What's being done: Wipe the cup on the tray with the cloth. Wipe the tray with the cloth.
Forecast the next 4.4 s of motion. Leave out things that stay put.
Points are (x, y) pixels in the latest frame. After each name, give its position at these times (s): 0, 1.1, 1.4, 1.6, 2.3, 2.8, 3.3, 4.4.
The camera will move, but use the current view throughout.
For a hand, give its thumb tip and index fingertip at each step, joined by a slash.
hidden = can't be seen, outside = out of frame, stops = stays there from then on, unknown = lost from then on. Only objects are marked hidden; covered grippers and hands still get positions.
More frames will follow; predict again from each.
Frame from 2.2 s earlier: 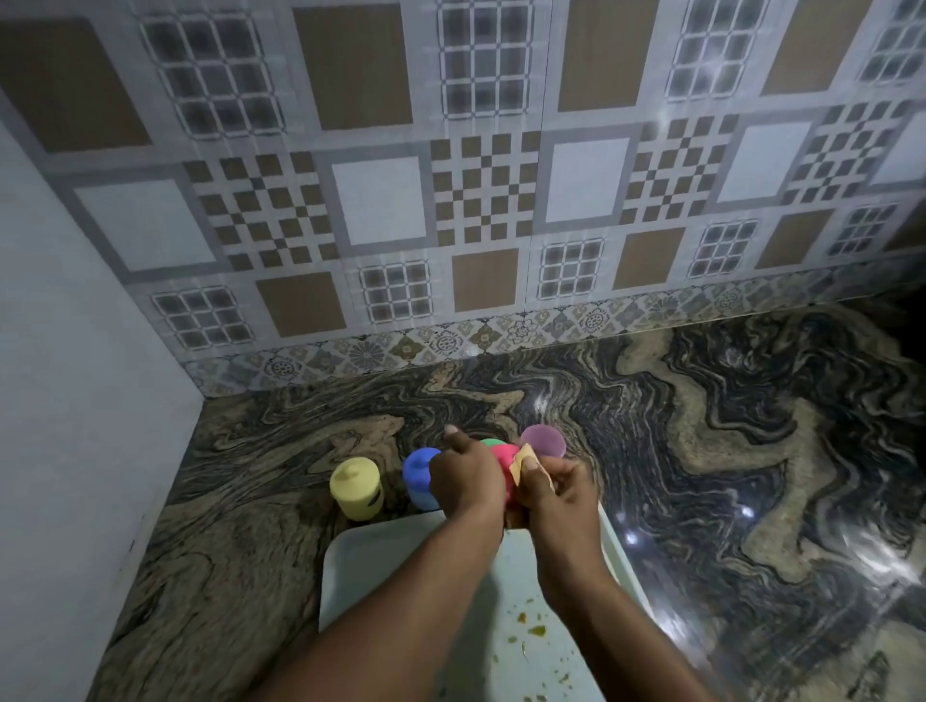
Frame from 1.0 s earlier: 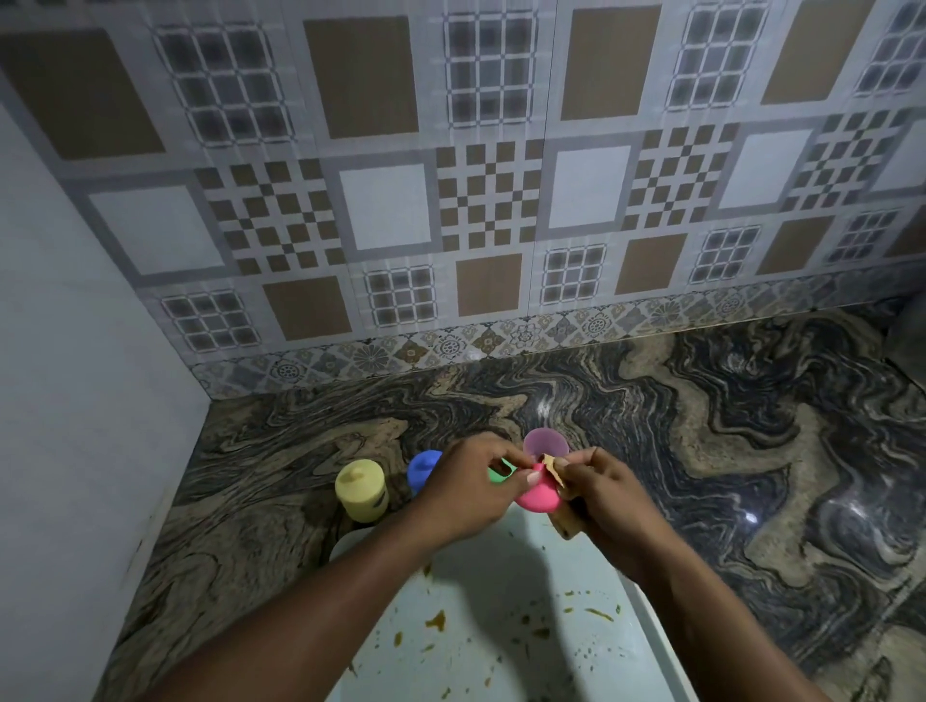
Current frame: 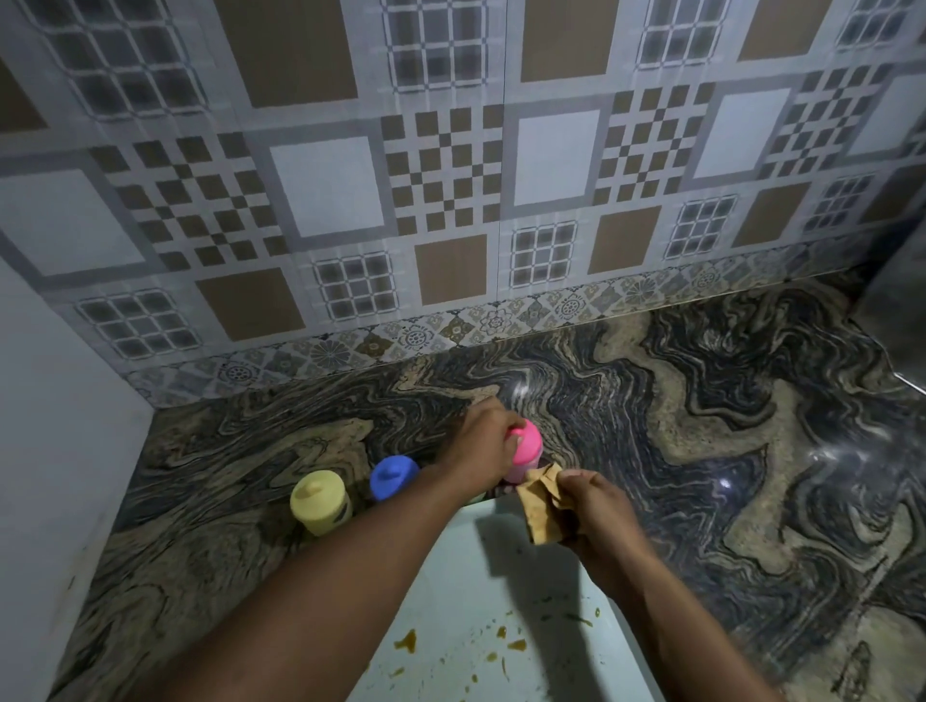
yellow-orange cloth: (544, 504) (540, 558) (462, 627) (405, 621) outside (319, 662) outside outside
left hand: (517, 434)/(521, 423) (507, 430)/(504, 401) (360, 532)/(362, 537) (277, 618)/(286, 633) (288, 659)/(290, 677) (277, 687)/(275, 694) (286, 685)/(273, 697) (291, 679)/outside
right hand: (561, 481)/(552, 482) (536, 557)/(518, 541) (464, 606)/(447, 614) (424, 600)/(407, 617) outside (364, 672)/(341, 666) outside outside

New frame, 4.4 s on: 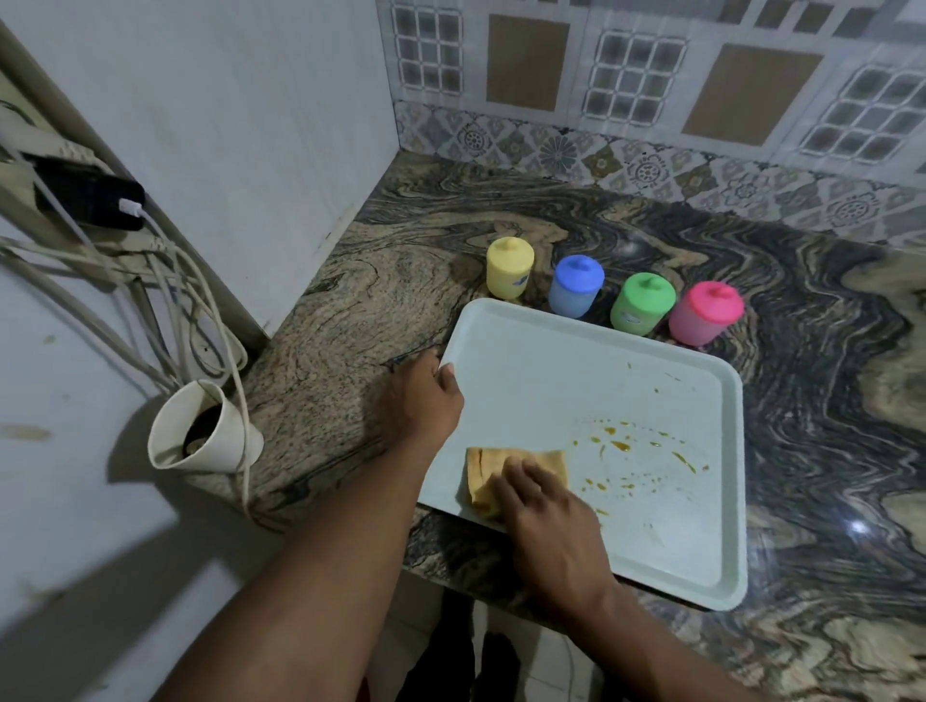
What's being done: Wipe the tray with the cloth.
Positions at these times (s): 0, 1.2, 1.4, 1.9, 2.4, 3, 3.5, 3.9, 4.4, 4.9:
yellow-orange cloth: (509, 475) (526, 517) (588, 527) (602, 400) (673, 359) (677, 460) (672, 482) (701, 377) (669, 530) (679, 373)
left hand: (447, 362)/(434, 388) (447, 364)/(430, 392) (447, 367)/(434, 384) (515, 401)/(512, 364) (514, 403)/(511, 368) (513, 403)/(511, 368) (513, 404)/(511, 370) (514, 405)/(513, 370) (518, 404)/(516, 370) (449, 361)/(444, 366)
right hand: (523, 531)/(508, 506) (541, 582)/(522, 535) (624, 557)/(594, 516) (611, 449)/(591, 425) (704, 394)/(676, 360) (715, 481)/(682, 444) (687, 538)/(661, 499) (740, 420)/(706, 382) (693, 545)/(661, 520) (661, 408)/(663, 395)

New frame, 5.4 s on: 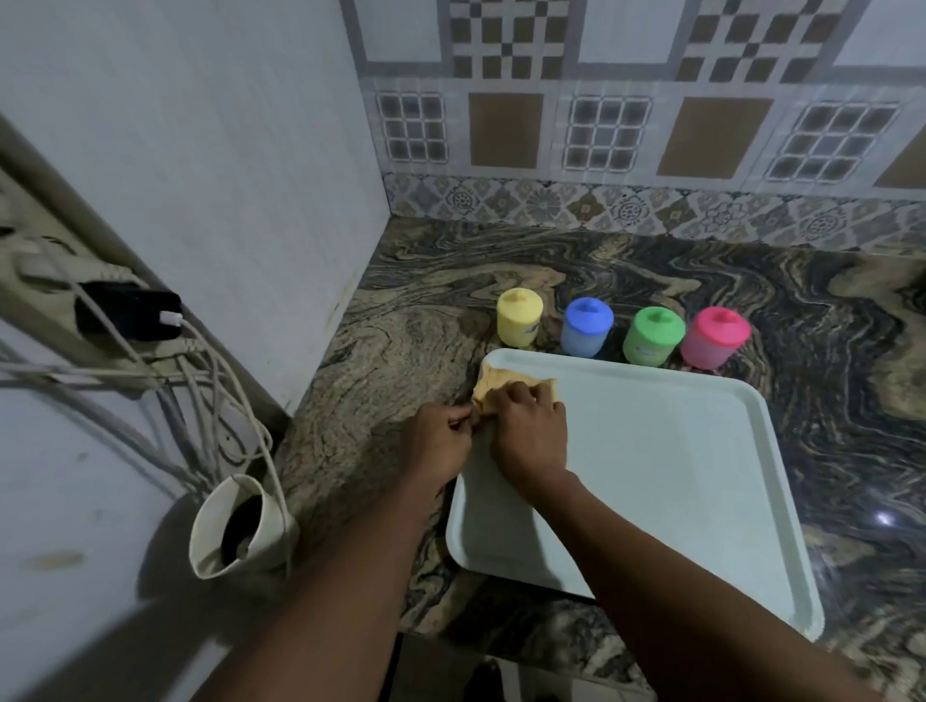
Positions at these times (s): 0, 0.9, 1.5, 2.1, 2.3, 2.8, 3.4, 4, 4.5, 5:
yellow-orange cloth: (506, 385) (566, 392) (645, 369) (702, 425) (715, 427) (819, 420) (792, 584) (763, 555) (489, 545) (481, 365)
left hand: (468, 418)/(471, 406) (473, 419)/(473, 418) (473, 418)/(470, 416) (473, 417)/(468, 416) (476, 418)/(469, 418) (485, 427)/(468, 406) (658, 479)/(622, 422) (466, 475)/(437, 486) (467, 480)/(449, 510) (458, 481)/(441, 497)
right hand: (507, 426)/(501, 414) (589, 423)/(564, 394) (679, 405)/(646, 379) (738, 449)/(700, 420) (710, 466)/(691, 454) (841, 443)/(808, 407) (826, 694)/(779, 639) (774, 599)/(760, 579) (501, 569)/(497, 548) (505, 381)/(489, 371)

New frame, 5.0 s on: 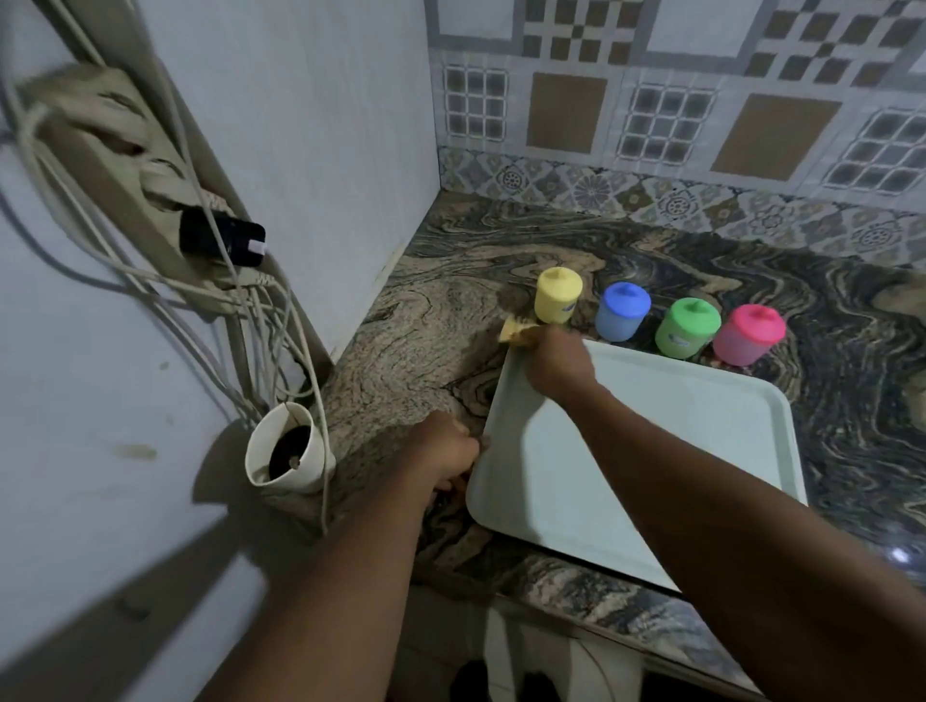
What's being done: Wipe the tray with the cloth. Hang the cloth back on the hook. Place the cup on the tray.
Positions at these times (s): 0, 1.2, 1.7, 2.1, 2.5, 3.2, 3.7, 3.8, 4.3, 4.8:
yellow-orange cloth: (518, 333) (626, 494) (667, 382) (614, 279) (466, 123) outside outside stops
left hand: (484, 438)/(465, 453) (485, 435)/(463, 458) (654, 383)/(671, 391) (637, 258)/(640, 262) (377, 52)/outside outside outside (341, 21)/outside (582, 310)/(576, 259) (563, 327)/(578, 246)
right hand: (538, 352)/(523, 342) (662, 493)/(633, 481) (719, 387)/(692, 368) (670, 272)/(647, 279) (555, 92)/(553, 13) outside (395, 28)/(352, 28) (463, 67)/(432, 71) (692, 307)/(686, 291) (616, 327)/(614, 256)

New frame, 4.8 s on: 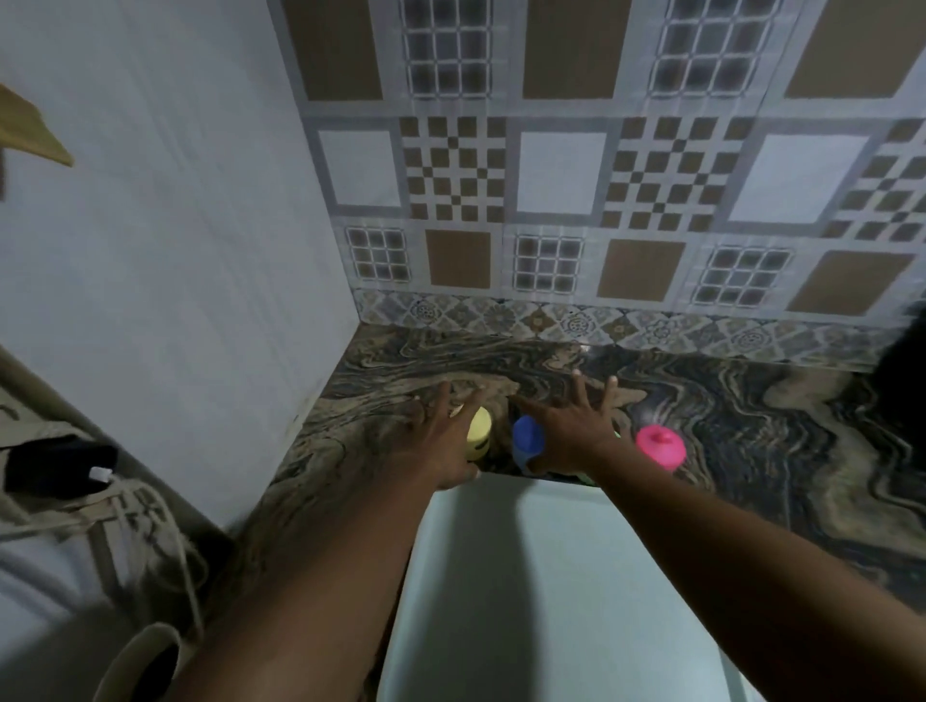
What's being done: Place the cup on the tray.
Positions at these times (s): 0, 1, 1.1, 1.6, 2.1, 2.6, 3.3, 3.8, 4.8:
pink cup lid: (660, 444) (660, 444) (659, 445) (653, 446) (665, 487) (676, 512) (675, 514) (640, 390) (631, 333)
pink plastic cup: (653, 459) (653, 459) (651, 460) (645, 464) (657, 515) (661, 532) (664, 535) (632, 409) (623, 351)
pale green tray: (557, 601) (557, 601) (557, 601) (557, 601) (557, 601) (557, 601) (558, 604) (550, 461) (556, 405)
yellow lidded cup: (476, 431) (466, 496) (463, 488) (463, 488) (463, 488) (463, 488) (468, 493) (481, 381) (490, 328)
blue lidded cup: (528, 441) (532, 504) (541, 509) (541, 509) (541, 509) (540, 509) (537, 510) (533, 388) (537, 335)
green lidded cup: (601, 453) (601, 453) (601, 453) (607, 451) (618, 505) (607, 524) (605, 521) (585, 398) (583, 343)
left hand: (474, 471)/(480, 388) (492, 509)/(489, 440) (503, 474)/(500, 415) (606, 477)/(613, 423) (610, 540)/(619, 468) (617, 552)/(609, 446) outside/(514, 591) (537, 522)/(515, 451) (520, 399)/(518, 335)
right hand: (526, 466)/(517, 392) (527, 512)/(540, 449) (550, 448)/(568, 427) (634, 470)/(645, 427) (642, 513)/(656, 480) (663, 532)/(696, 478) (573, 683)/(591, 614) (555, 509)/(572, 469) (582, 393)/(607, 351)

